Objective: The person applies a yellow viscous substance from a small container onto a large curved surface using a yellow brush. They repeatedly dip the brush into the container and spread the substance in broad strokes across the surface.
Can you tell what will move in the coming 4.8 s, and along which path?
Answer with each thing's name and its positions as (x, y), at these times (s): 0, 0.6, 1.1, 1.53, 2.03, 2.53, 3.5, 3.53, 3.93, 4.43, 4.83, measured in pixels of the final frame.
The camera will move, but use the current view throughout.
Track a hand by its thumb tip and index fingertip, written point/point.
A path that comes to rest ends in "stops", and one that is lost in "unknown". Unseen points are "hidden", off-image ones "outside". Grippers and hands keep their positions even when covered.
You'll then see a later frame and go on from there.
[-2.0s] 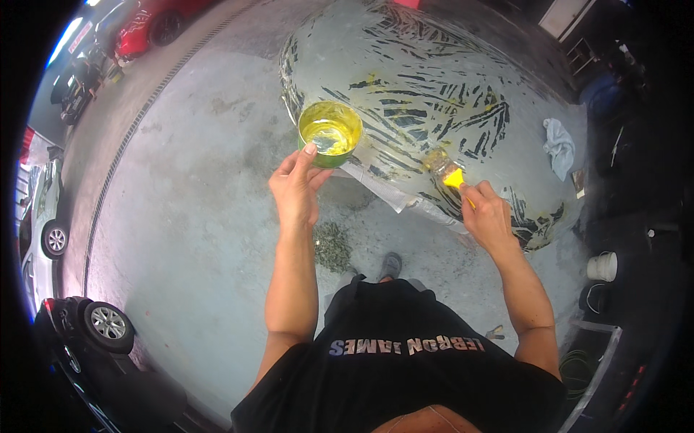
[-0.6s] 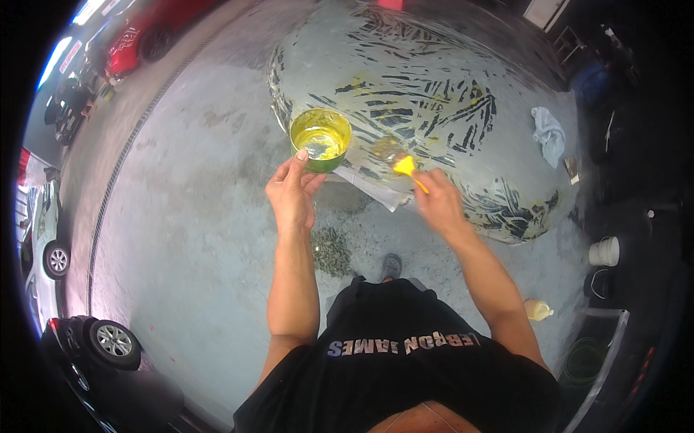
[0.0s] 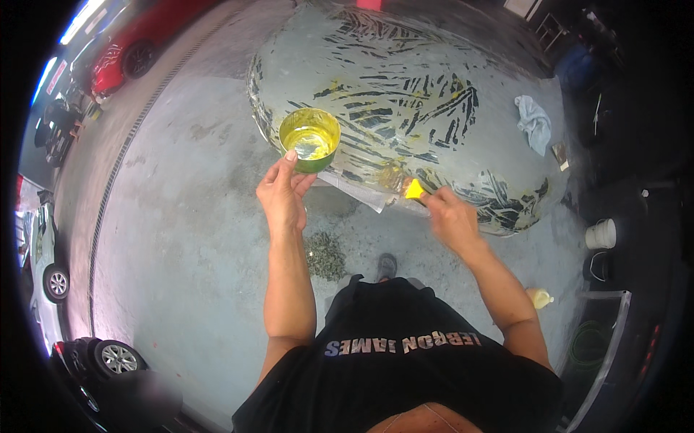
green tin can: (309, 139) (330, 138) (344, 138) (344, 134) (353, 133) (348, 134) (434, 141) (433, 138) (390, 116) (330, 138) (302, 162)
yellow-handled paintbrush: (412, 188) (462, 166) (436, 172) (446, 180) (420, 208) (441, 200) (461, 167) (463, 165) (482, 114) (476, 115) (461, 105)
left hand: (290, 153)/(293, 156) (311, 149)/(308, 152) (321, 148)/(321, 152) (325, 144)/(323, 149) (331, 142)/(328, 148) (329, 144)/(324, 147) (430, 156)/(416, 141) (429, 153)/(414, 139) (381, 116)/(366, 120) (315, 149)/(311, 153) (286, 178)/(285, 178)
right hand: (436, 207)/(430, 197) (471, 189)/(470, 177) (456, 195)/(452, 186) (455, 207)/(455, 195) (441, 234)/(435, 225) (452, 225)/(452, 214) (477, 187)/(473, 174) (478, 185)/(473, 172) (494, 135)/(494, 126) (490, 120)/(486, 113) (476, 112)/(471, 106)

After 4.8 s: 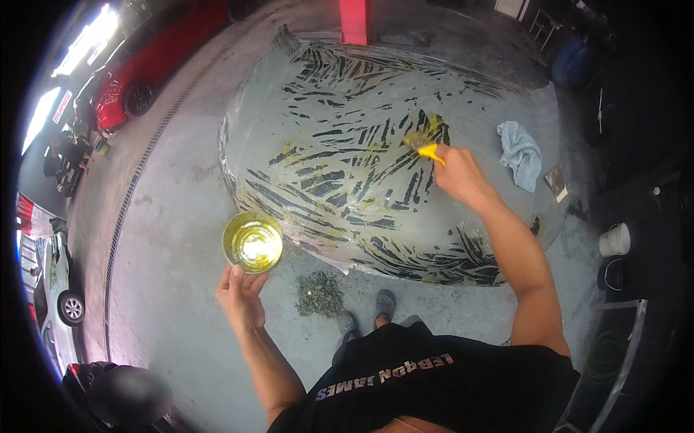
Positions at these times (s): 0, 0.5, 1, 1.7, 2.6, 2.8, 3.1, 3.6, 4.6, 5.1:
green tin can: (253, 242) (245, 250) (241, 246) (242, 248) (237, 248) (239, 249) (231, 253) (226, 254) (229, 253) (232, 252)
yellow-handled paintbrush: (427, 150) (458, 161) (438, 179) (461, 136) (463, 149) (442, 166) (450, 158) (417, 188) (420, 220) (389, 229)
left hand: (236, 263)/(241, 257) (229, 270)/(236, 266) (225, 266)/(232, 261) (224, 270)/(232, 264) (220, 269)/(228, 263) (221, 271)/(230, 264) (213, 275)/(224, 266) (209, 276)/(220, 268) (213, 275)/(221, 267) (215, 275)/(222, 267)
right hand: (445, 158)/(440, 150) (471, 175)/(470, 163) (455, 185)/(454, 170) (474, 154)/(475, 146) (473, 166)/(476, 163) (451, 186)/(453, 176) (462, 176)/(465, 173) (433, 202)/(436, 197) (429, 243)/(435, 238) (403, 246)/(409, 240)

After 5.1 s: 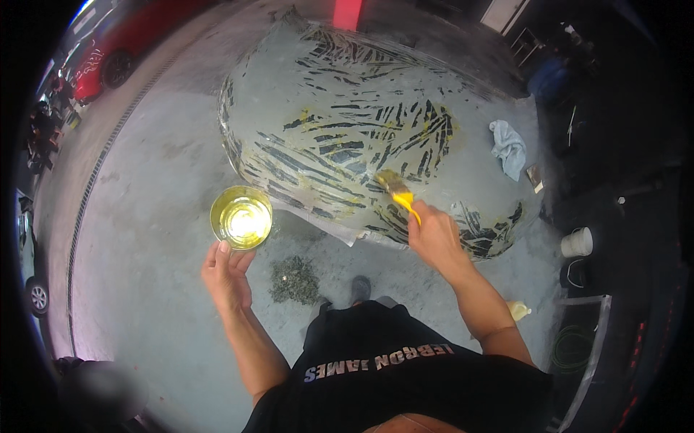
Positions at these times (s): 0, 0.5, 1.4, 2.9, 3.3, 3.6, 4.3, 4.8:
green tin can: (241, 218) (316, 181) (336, 161) (239, 212) (235, 240) (231, 245) (230, 233) (216, 241)
yellow-handled paintbrush: (402, 198) (390, 175) (415, 158) (475, 110) (450, 102) (425, 106) (432, 106) (432, 123)
left hand: (221, 242)/(225, 235) (311, 188)/(304, 187) (325, 171)/(315, 173) (222, 233)/(230, 232) (221, 260)/(227, 258) (218, 264)/(224, 262) (214, 253)/(221, 250) (202, 259)/(208, 258)
right hand: (416, 214)/(421, 209) (421, 185)/(419, 176) (430, 176)/(429, 169) (489, 115)/(487, 116) (461, 106)/(461, 100) (443, 100)/(445, 100) (447, 99)/(450, 101) (437, 116)/(440, 112)

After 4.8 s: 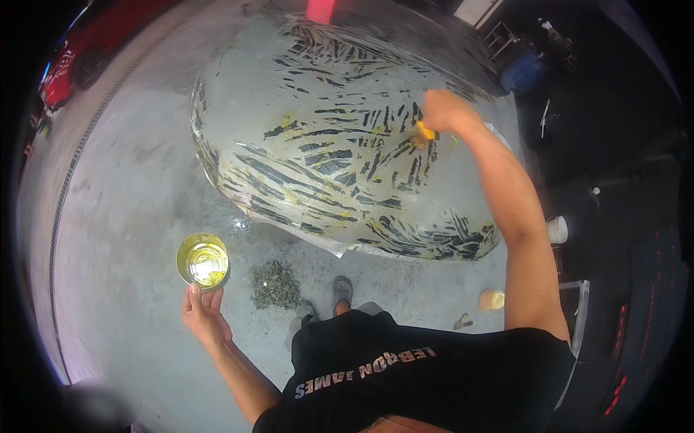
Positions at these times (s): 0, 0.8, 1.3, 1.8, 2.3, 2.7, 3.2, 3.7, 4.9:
green tin can: (203, 262) (196, 257) (196, 235) (171, 196) (163, 221) (161, 218) (153, 220) (158, 205) (171, 195)
yellow-handled paintbrush: (425, 129) (467, 131) (469, 118) (350, 113) (348, 96) (333, 121) (347, 145) (365, 155) (459, 151)
left hand: (190, 285)/(196, 280) (181, 280)/(187, 275) (178, 259)/(184, 255) (148, 218)/(156, 213) (146, 241)/(153, 235) (144, 240)/(152, 235) (138, 241)/(145, 235) (137, 224)/(148, 219) (146, 211)/(156, 211)
right hand: (431, 122)/(433, 117) (470, 122)/(472, 116) (482, 114)/(481, 116) (358, 131)/(359, 124) (357, 115)/(360, 111) (338, 139)/(338, 128) (360, 153)/(354, 141) (381, 169)/(379, 156) (471, 161)/(468, 163)

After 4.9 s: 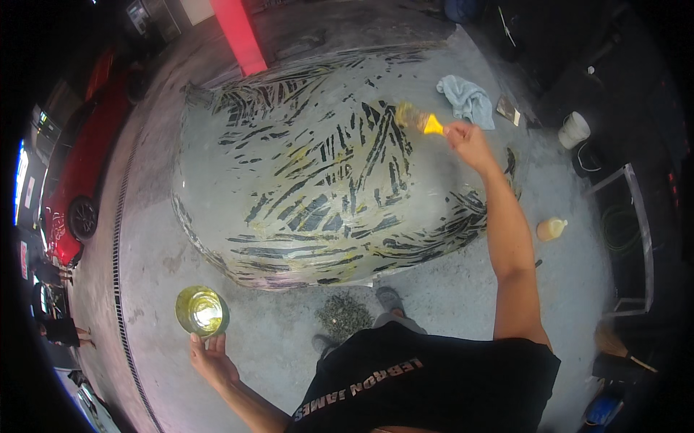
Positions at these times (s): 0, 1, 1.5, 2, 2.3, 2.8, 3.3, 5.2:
green tin can: (202, 312) (206, 321) (203, 321) (205, 313) (207, 314) (225, 302) (270, 224) (249, 250)
yellow-handled paintbrush: (432, 126) (426, 109) (402, 188) (389, 229) (344, 257) (404, 217) (381, 205) (323, 203)
left hand: (189, 335)/(198, 328) (197, 347)/(203, 337) (194, 345)/(201, 337) (195, 335)/(201, 326) (197, 337)/(204, 329) (218, 323)/(224, 316) (258, 236)/(258, 229) (236, 262)/(246, 263)
right hand: (448, 130)/(447, 132) (433, 117)/(434, 117) (419, 207)/(416, 197) (406, 243)/(405, 232) (365, 271)/(362, 259) (425, 230)/(423, 212) (391, 217)/(387, 205) (355, 195)/(337, 195)

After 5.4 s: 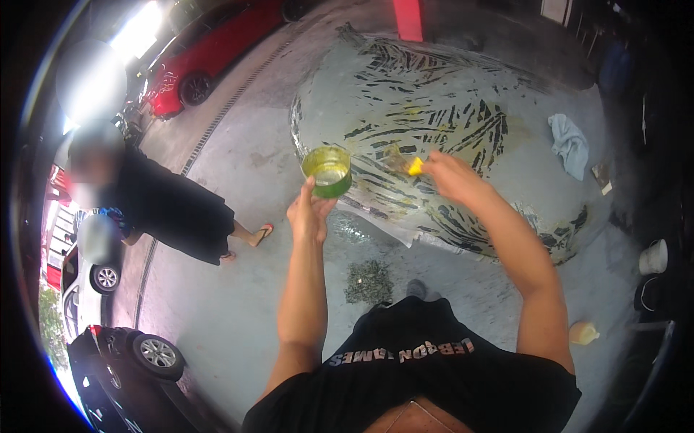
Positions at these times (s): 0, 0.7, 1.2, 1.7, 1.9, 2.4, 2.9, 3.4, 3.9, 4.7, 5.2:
green tin can: (326, 172) (319, 273) (343, 272) (357, 242) (341, 243) (340, 237) (335, 234) (345, 212) (396, 170) (400, 134) (360, 157)
yellow-handled paintbrush: (413, 166) (442, 151) (429, 173) (415, 147) (400, 168) (440, 191) (447, 167) (492, 187) (459, 171) (487, 151) (468, 173)
left hand: (310, 178)/(318, 185) (306, 287)/(311, 285) (332, 293)/(335, 287) (345, 264)/(348, 260) (331, 265)/(335, 260) (328, 257)/(332, 253) (323, 252)/(327, 248) (331, 230)/(333, 227) (397, 184)/(380, 176) (395, 144)/(380, 137) (355, 165)/(345, 165)
right hand: (442, 177)/(427, 170) (464, 161)/(450, 147) (456, 177)/(440, 171) (431, 155)/(421, 146) (423, 177)/(414, 170) (459, 195)/(450, 187) (464, 174)/(455, 163) (509, 198)/(500, 187) (487, 187)/(480, 174) (502, 165)/(496, 154) (496, 180)/(481, 169)

